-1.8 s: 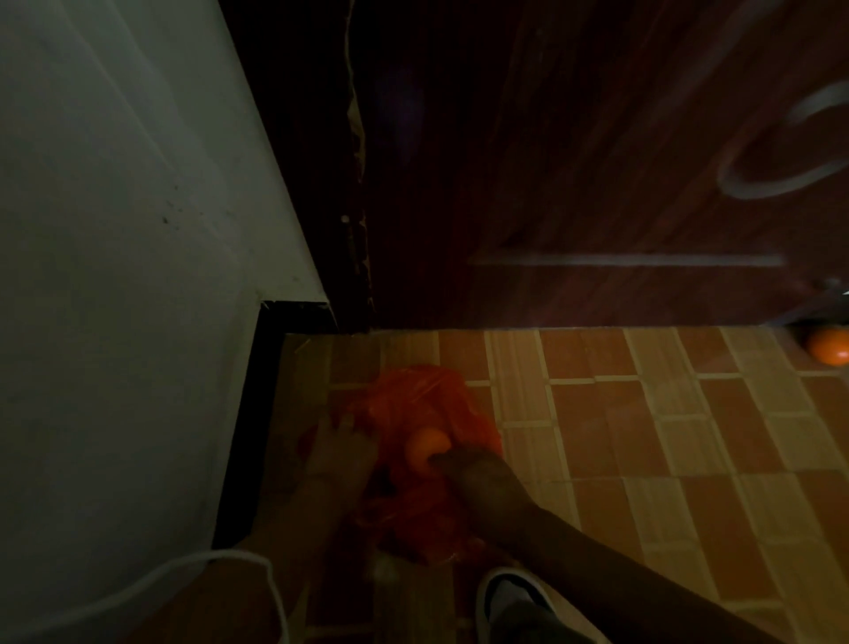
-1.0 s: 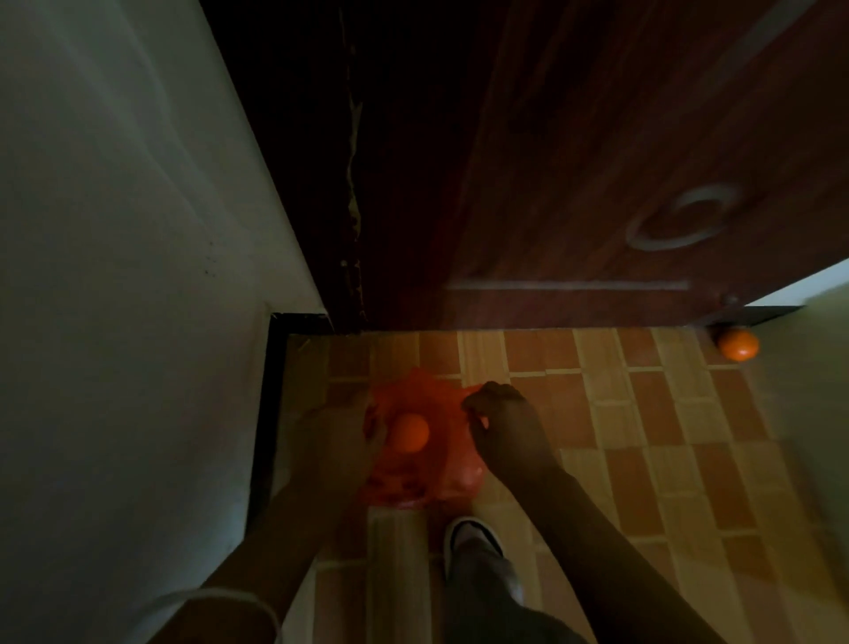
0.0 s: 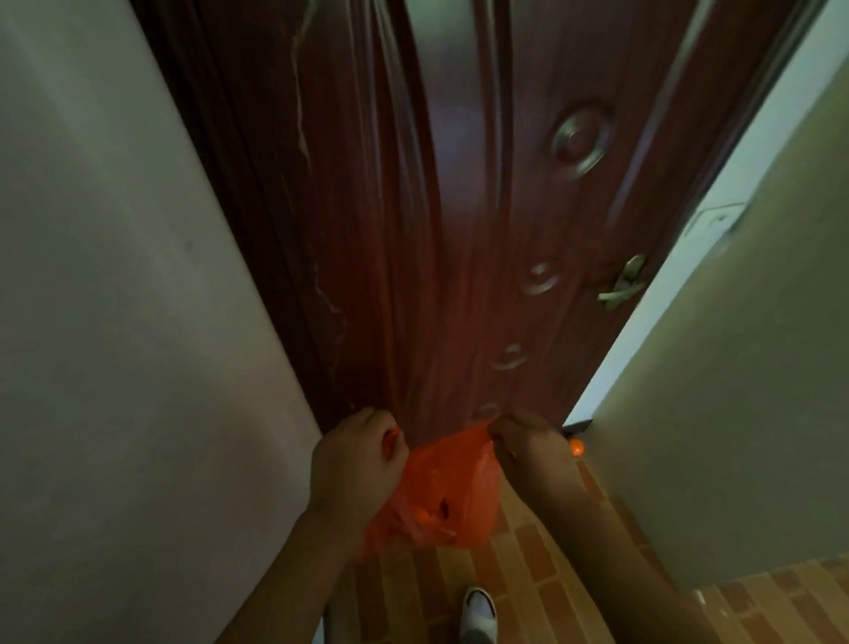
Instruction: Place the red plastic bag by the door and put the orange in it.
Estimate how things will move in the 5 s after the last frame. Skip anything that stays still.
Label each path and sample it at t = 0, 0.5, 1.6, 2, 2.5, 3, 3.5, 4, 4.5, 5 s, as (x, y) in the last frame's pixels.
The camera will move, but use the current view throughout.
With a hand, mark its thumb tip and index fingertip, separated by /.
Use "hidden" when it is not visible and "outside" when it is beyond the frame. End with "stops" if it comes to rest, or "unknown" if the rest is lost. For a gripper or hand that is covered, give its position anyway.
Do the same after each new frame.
red plastic bag: (438, 491) (548, 445) (689, 359) (703, 385) (763, 402) (815, 386) (738, 424) (668, 484) (639, 497) (611, 495)
orange: hidden hidden (680, 362) (722, 366) (765, 371) (800, 375) (716, 412) (652, 474) (627, 485) (605, 476)
left hand: (399, 437)/(390, 442) (515, 366)/(503, 372) (664, 295)/(655, 293) (715, 301)/(699, 303) (767, 329)/(753, 325) (774, 361)/(764, 361) (704, 400)/(699, 400) (649, 458)/(648, 454) (634, 480)/(626, 475) (607, 480)/(607, 469)
right hand: (497, 441)/(492, 435) (616, 382)/(616, 385) (783, 336)/(776, 324) outside outside outside (785, 457)/(781, 445) (706, 507)/(703, 497) (664, 510)/(666, 511) (625, 488)/(639, 483)

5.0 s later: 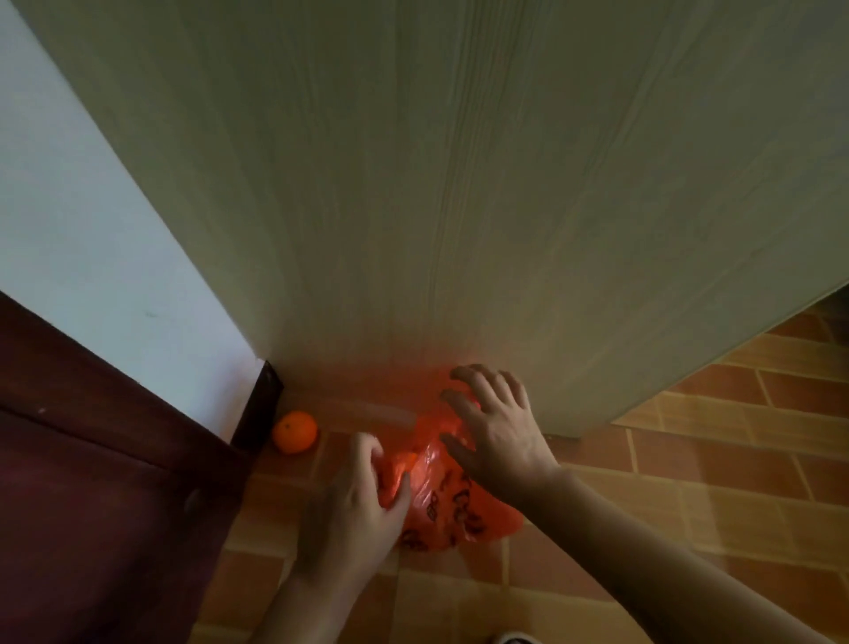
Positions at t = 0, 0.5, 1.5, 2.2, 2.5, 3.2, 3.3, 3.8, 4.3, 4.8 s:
red plastic bag: (444, 494) (432, 479) (436, 497) (435, 513) (436, 522) (445, 504) (446, 504) (424, 538) (423, 517) (419, 535)
orange: (397, 471) (391, 496) (381, 536) stops
left hand: (409, 476)/(384, 456) (450, 503)/(437, 473) (433, 531)/(433, 495) outside/(433, 606) (455, 528)/(453, 524) (421, 552)/(416, 472) (421, 543)/(408, 467) (418, 567)/(416, 515) (408, 545)/(399, 494) (366, 538)/(357, 499)
right hand: (442, 435)/(447, 395) (446, 510)/(437, 451) (492, 525)/(484, 499) (469, 460)/(450, 429) (461, 481)/(446, 444) (500, 526)/(497, 459) (495, 533)/(489, 457) (465, 558)/(450, 503) (470, 526)/(457, 487) (375, 484)/(365, 444)

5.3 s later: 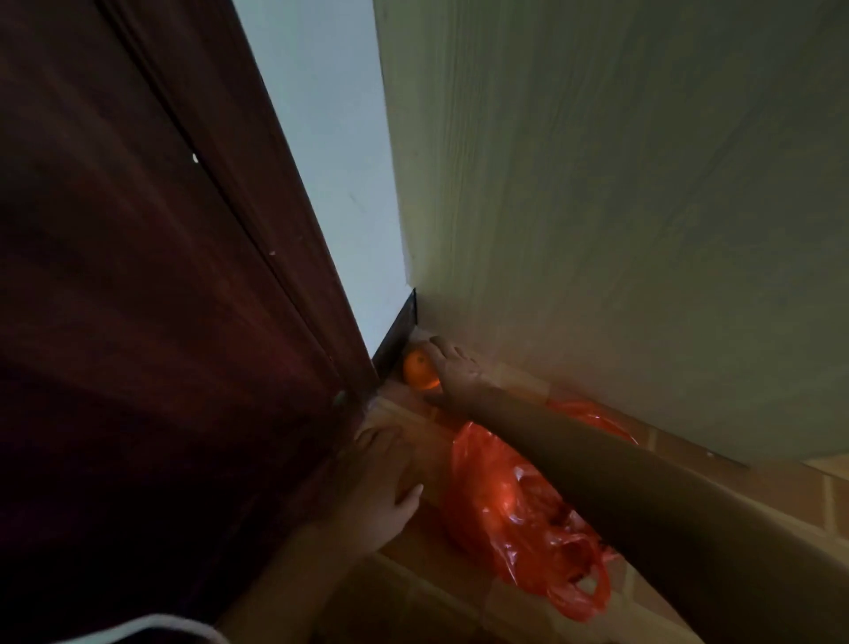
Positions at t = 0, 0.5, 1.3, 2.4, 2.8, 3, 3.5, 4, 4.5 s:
red plastic bag: (533, 515) (533, 515) (540, 495) (529, 493) (556, 498) (571, 487) (595, 474) (633, 488) (696, 460)
orange: (501, 498) (501, 498) (501, 498) (501, 498) hidden hidden hidden hidden (811, 478)
orange: (422, 368) (471, 378) (553, 497) (560, 499) (588, 496) hidden hidden hidden (722, 431)
left hand: (420, 487)/(417, 450) (455, 472)/(458, 446) (544, 508)/(541, 491) (546, 534)/(565, 528) (590, 430)/(590, 426) (597, 411)/(599, 403) (602, 382)/(606, 379) (678, 418)/(672, 387) (655, 388)/(678, 358)
right hand: (425, 397)/(424, 342) (473, 407)/(477, 353) (558, 527)/(551, 456) (612, 484)/(604, 448) (636, 430)/(628, 414) (659, 413)/(651, 395) (682, 415)/(670, 377) (703, 400)/(706, 400) outside

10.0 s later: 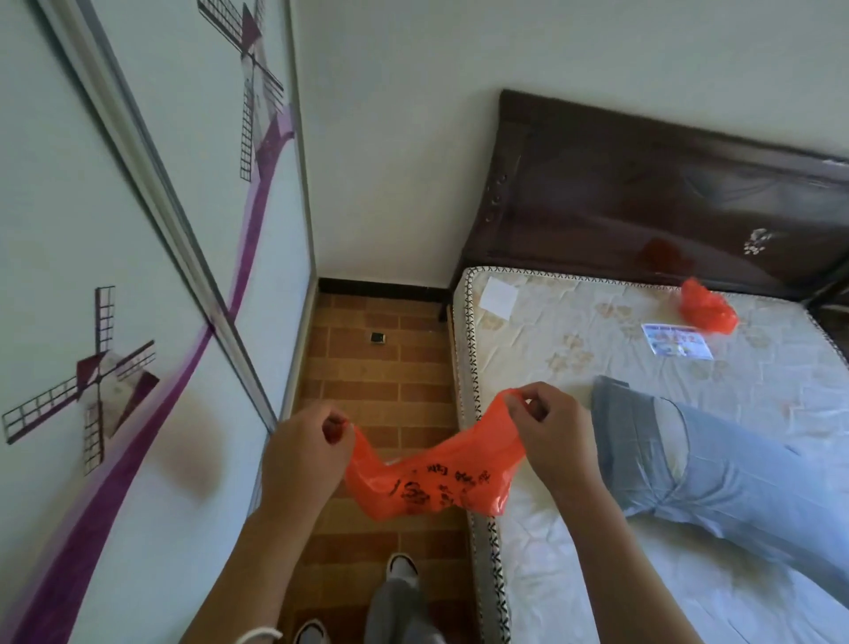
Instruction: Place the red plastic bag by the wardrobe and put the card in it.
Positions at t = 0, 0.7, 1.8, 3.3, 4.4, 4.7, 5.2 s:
red plastic bag: (435, 475) (407, 433) (327, 487) (334, 503) (332, 501) (341, 512) (339, 510)
left hand: (355, 427)/(348, 419) (368, 462)/(363, 456) (312, 515)/(310, 516) (329, 511)/(321, 496) (337, 511)/(337, 490) (343, 520)/(333, 498) (343, 519)/(339, 502)
right hand: (509, 399)/(507, 405) (442, 415)/(445, 417) (328, 456)/(334, 458) (349, 489)/(338, 463) (349, 523)/(342, 507) (369, 538)/(362, 531) (355, 537)/(345, 527)

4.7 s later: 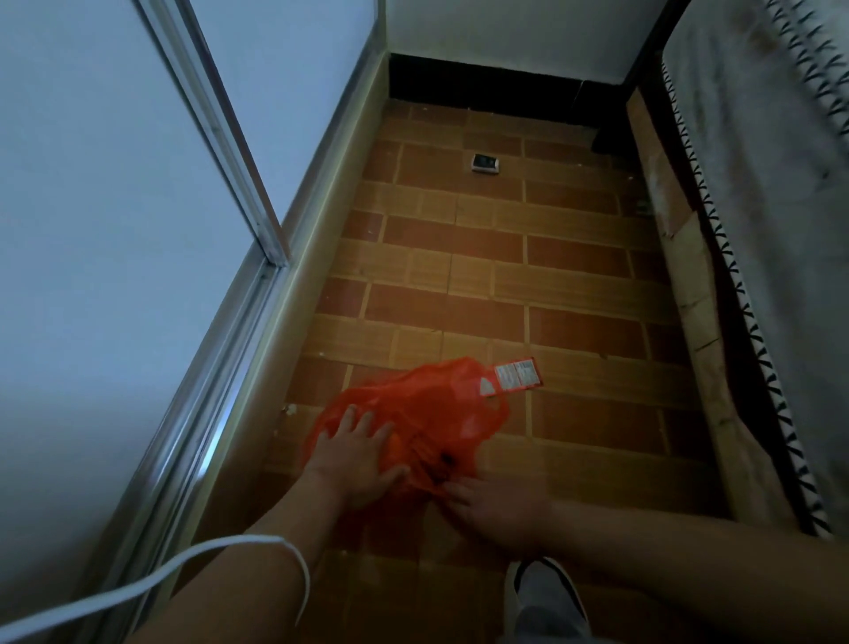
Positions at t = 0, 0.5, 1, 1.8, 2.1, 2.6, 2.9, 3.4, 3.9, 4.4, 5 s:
red plastic bag: (405, 445) (403, 440) (396, 469) (401, 441) (402, 436) (400, 437) (401, 441) (395, 449) stops
red-edged white card packet: (504, 378) (504, 378) (504, 378) (505, 375) (505, 374) (494, 378) (521, 394) (534, 290) (467, 361) (414, 374) (402, 406)
left hand: (410, 463)/(391, 413) (410, 461)/(402, 423) (379, 496)/(393, 471) (392, 412)/(384, 406) (408, 412)/(414, 385) (406, 417)/(410, 389) (421, 401)/(423, 376) (451, 368)/(452, 350) (432, 365)/(432, 340) (404, 375)/(406, 365) (378, 383)/(377, 375)
right hand: (467, 514)/(450, 495) (439, 509)/(415, 479) (440, 450)/(404, 427) (474, 367)/(463, 342) (525, 374)/(519, 347) (500, 381)/(499, 367) (528, 394)/(531, 389) (539, 330)/(534, 326) (484, 341)/(479, 338) (419, 361)/(417, 362) (425, 403)/(411, 397)

